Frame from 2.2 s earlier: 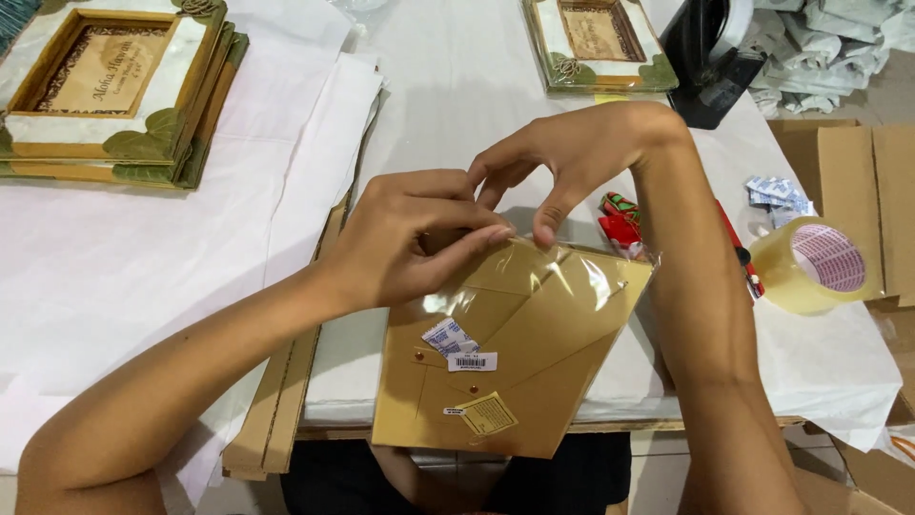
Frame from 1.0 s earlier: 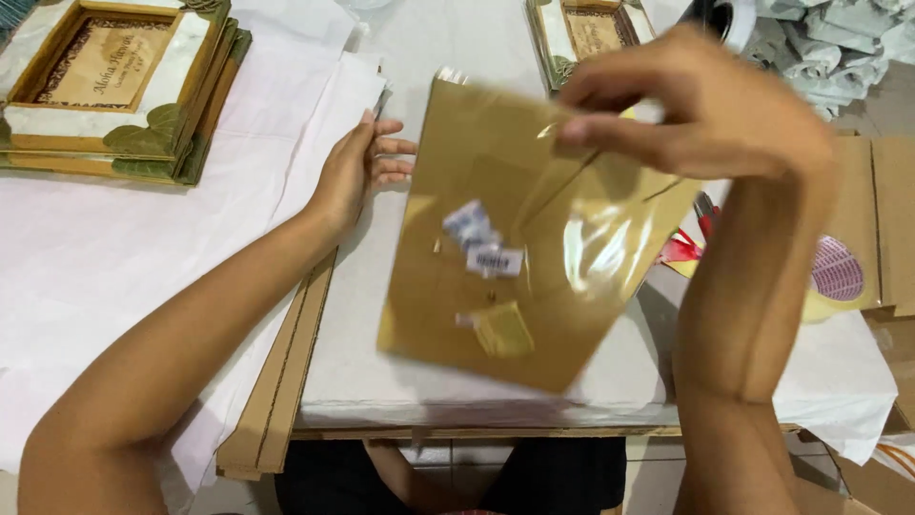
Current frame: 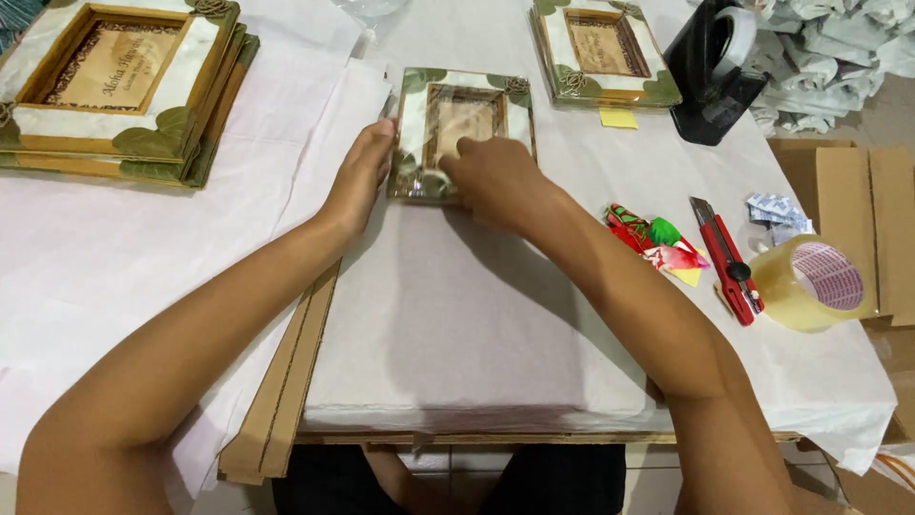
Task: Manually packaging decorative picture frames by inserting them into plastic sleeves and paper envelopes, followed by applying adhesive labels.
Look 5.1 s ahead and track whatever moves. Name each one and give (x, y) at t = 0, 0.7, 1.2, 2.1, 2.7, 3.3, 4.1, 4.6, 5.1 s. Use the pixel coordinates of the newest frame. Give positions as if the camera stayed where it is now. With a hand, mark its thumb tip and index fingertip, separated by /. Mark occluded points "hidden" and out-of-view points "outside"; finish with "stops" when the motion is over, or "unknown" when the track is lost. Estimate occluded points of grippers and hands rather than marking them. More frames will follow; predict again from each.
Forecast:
plastic-wrapped picture frame with tan backing: (465, 132) (461, 81) (462, 81) (462, 75) (589, 29) (652, 33) (609, 43) stops
left hand: (390, 124)/(397, 117) (451, 220)/(459, 188) (452, 222)/(460, 188) (449, 223)/(457, 188) (450, 223)/(457, 191) (451, 225)/(458, 191) (450, 224)/(457, 191) (452, 224)/(459, 191) (443, 52)/(440, 55)
right hand: (488, 207)/(459, 174) (481, 133)/(480, 127) (480, 131)/(481, 133) (466, 128)/(475, 100) (597, 59)/(594, 47) (658, 61)/(649, 58) (609, 78)/(600, 95) (527, 124)/(539, 125) (531, 119)/(541, 121)

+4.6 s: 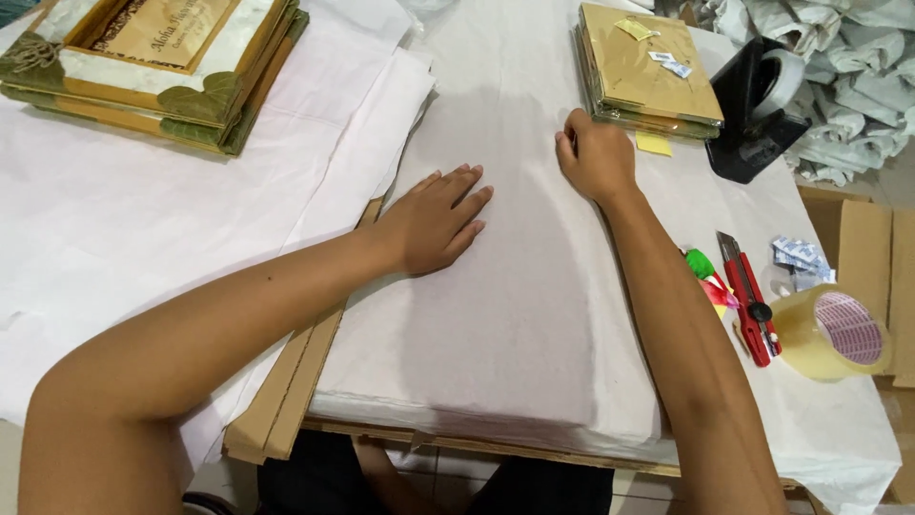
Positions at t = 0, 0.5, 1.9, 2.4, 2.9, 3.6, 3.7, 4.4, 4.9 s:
clear plastic sleeve: hidden hidden hidden (538, 151) (528, 162) (569, 237) (558, 228) (509, 114) (524, 125)
left hand: (480, 224)/(489, 193) (492, 54)/(487, 57) outside (498, 93)/(500, 95) (479, 173)/(491, 165) (485, 170)/(490, 159) (478, 155)/(480, 143) (424, 102)/(418, 86) (468, 131)/(478, 156)
right hand: (561, 137)/(573, 139) (567, 132)/(576, 135) (580, 134)/(590, 137) (572, 137)/(583, 144) (596, 141)/(579, 122) (583, 143)/(578, 148) (600, 122)/(575, 124) (618, 104)/(587, 96) (589, 113)/(583, 116)

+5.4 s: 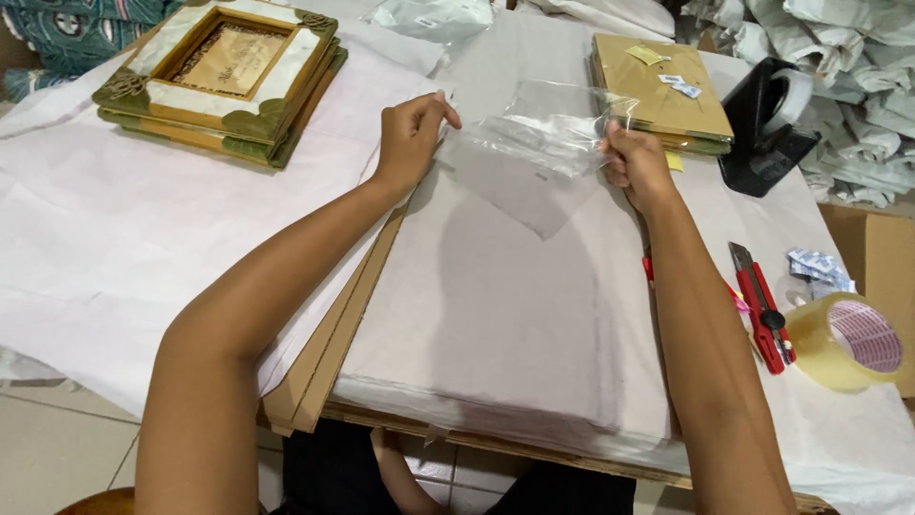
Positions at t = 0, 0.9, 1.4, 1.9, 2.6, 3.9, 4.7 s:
white picture frame with green leaf corners: (224, 56) (228, 64) (226, 58) (266, 17) (519, 103) (549, 185) (546, 200)
clear plastic sleeve: (536, 150) (522, 160) (522, 162) (525, 158) hidden (516, 108) (493, 127)
left hand: (442, 95)/(456, 133) (180, 41)/(133, 68) (186, 42)/(125, 65) outside (491, 110)/(453, 118) (471, 222)/(466, 208) (442, 223)/(456, 215)
right hand: (609, 120)/(604, 148) (568, 162)/(599, 169) (569, 162)/(600, 167) (575, 161)/(598, 159) (610, 115)/(619, 132) (587, 142)/(589, 146) (574, 146)/(582, 119)

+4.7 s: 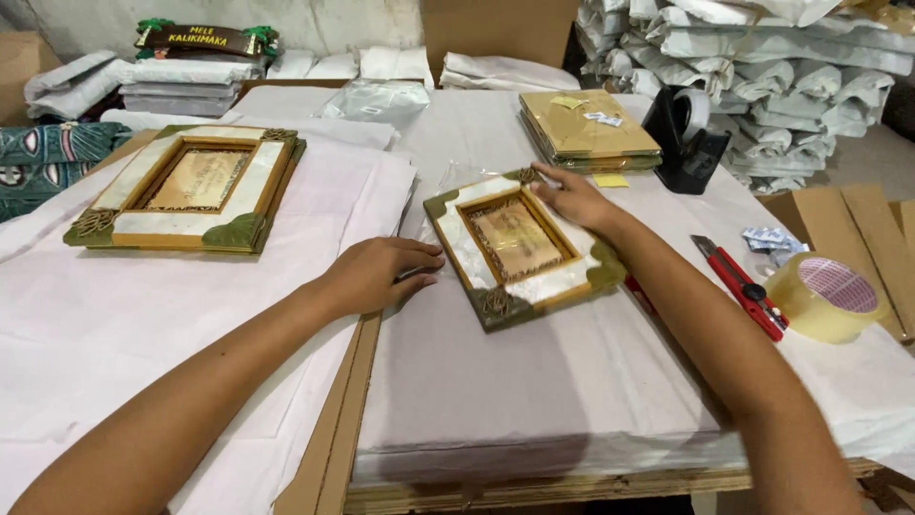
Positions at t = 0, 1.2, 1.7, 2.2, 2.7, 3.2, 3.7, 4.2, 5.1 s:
white picture frame with green leaf corners: (518, 240) (527, 256) (528, 257) (559, 301) (551, 348) (547, 352) (548, 322) (547, 306) (538, 301)
clear plastic sleeve: (455, 186) (459, 183) (435, 166) (436, 192) (429, 194) (436, 193) (432, 187) (440, 184) (446, 184)
left hand: (431, 276)/(442, 267) (405, 251)/(420, 256) (357, 215)/(377, 193) (361, 230)/(380, 202) (386, 235)/(403, 197) (404, 237)/(422, 214) (415, 241)/(425, 226) (408, 241)/(409, 234) (408, 244)/(412, 237)
right hand: (532, 186)/(531, 164) (555, 207)/(556, 178) (560, 199)/(558, 174) (557, 219)/(537, 195) (535, 257)/(504, 230) (538, 260)/(524, 225) (535, 246)/(506, 217) (550, 227)/(527, 204) (558, 223)/(541, 202)

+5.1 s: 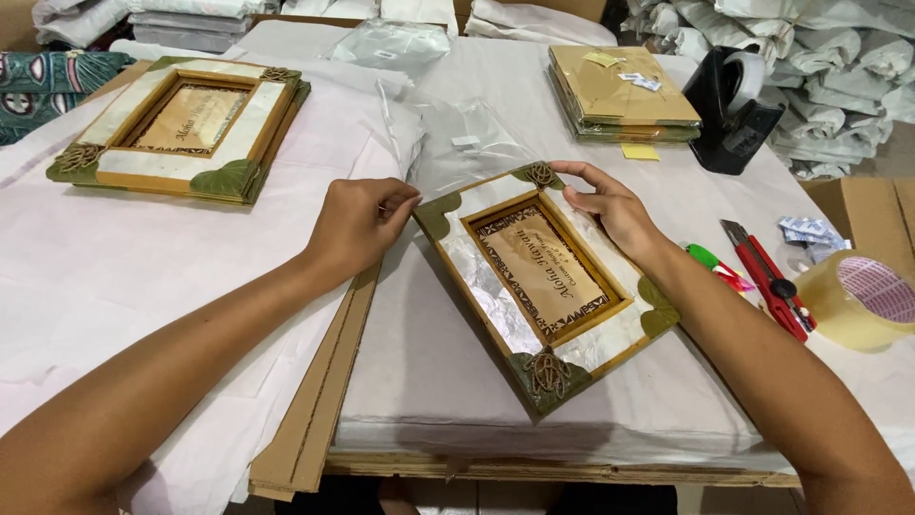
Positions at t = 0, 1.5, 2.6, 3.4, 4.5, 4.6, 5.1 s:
white picture frame with green leaf corners: (545, 275) (554, 272) (542, 268) (546, 269) (626, 324) (627, 323) (609, 307)
clear plastic sleeve: (457, 140) (449, 140) (444, 130) (451, 134) (466, 163) (464, 162) (435, 183)
left hand: (408, 203)/(413, 195) (406, 202)/(419, 192) (403, 199)/(418, 181) (407, 204)/(411, 175) (414, 225)/(420, 216) (408, 226)/(414, 221) (444, 277)/(451, 272)
right hand: (576, 193)/(559, 168) (571, 189)/(552, 170) (564, 190)/(547, 166) (566, 182)/(549, 146) (580, 226)/(542, 222) (576, 232)/(541, 224) (566, 223)/(548, 203)

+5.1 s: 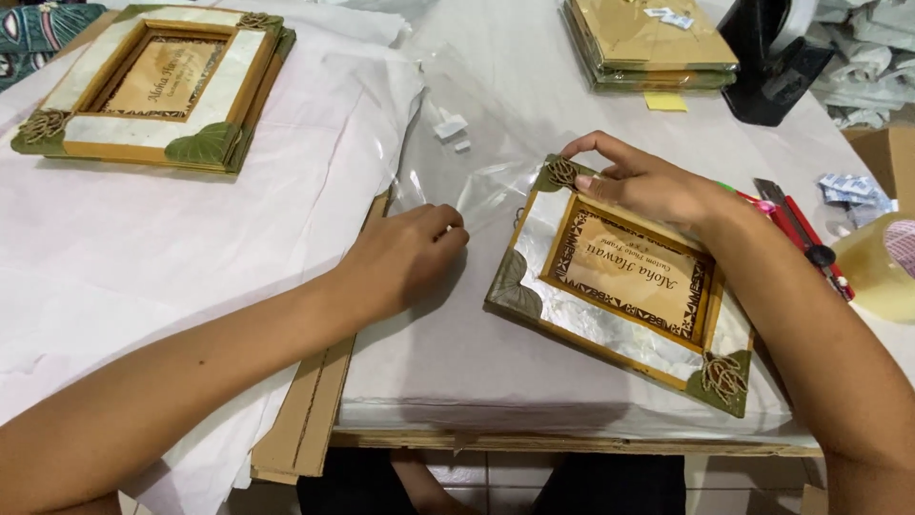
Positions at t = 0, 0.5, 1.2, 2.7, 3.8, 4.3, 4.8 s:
white picture frame with green leaf corners: (629, 279) (620, 283) (622, 287) (620, 300) (614, 300) (613, 305) (610, 313)
clear plastic sleeve: (436, 143) (408, 163) (416, 150) (380, 185) (386, 174) (373, 204) (356, 218)
left hand: (449, 248)/(456, 242) (457, 298)/(474, 274) (457, 264)/(465, 273) (448, 309)/(464, 327) (449, 313)/(454, 314) (426, 318)/(470, 334) (473, 351)/(469, 356)
right hand: (583, 186)/(563, 163) (569, 194)/(551, 170) (571, 196)/(553, 173) (556, 203)/(527, 191) (553, 193)/(528, 187) (542, 203)/(515, 199) (525, 237)/(510, 209)

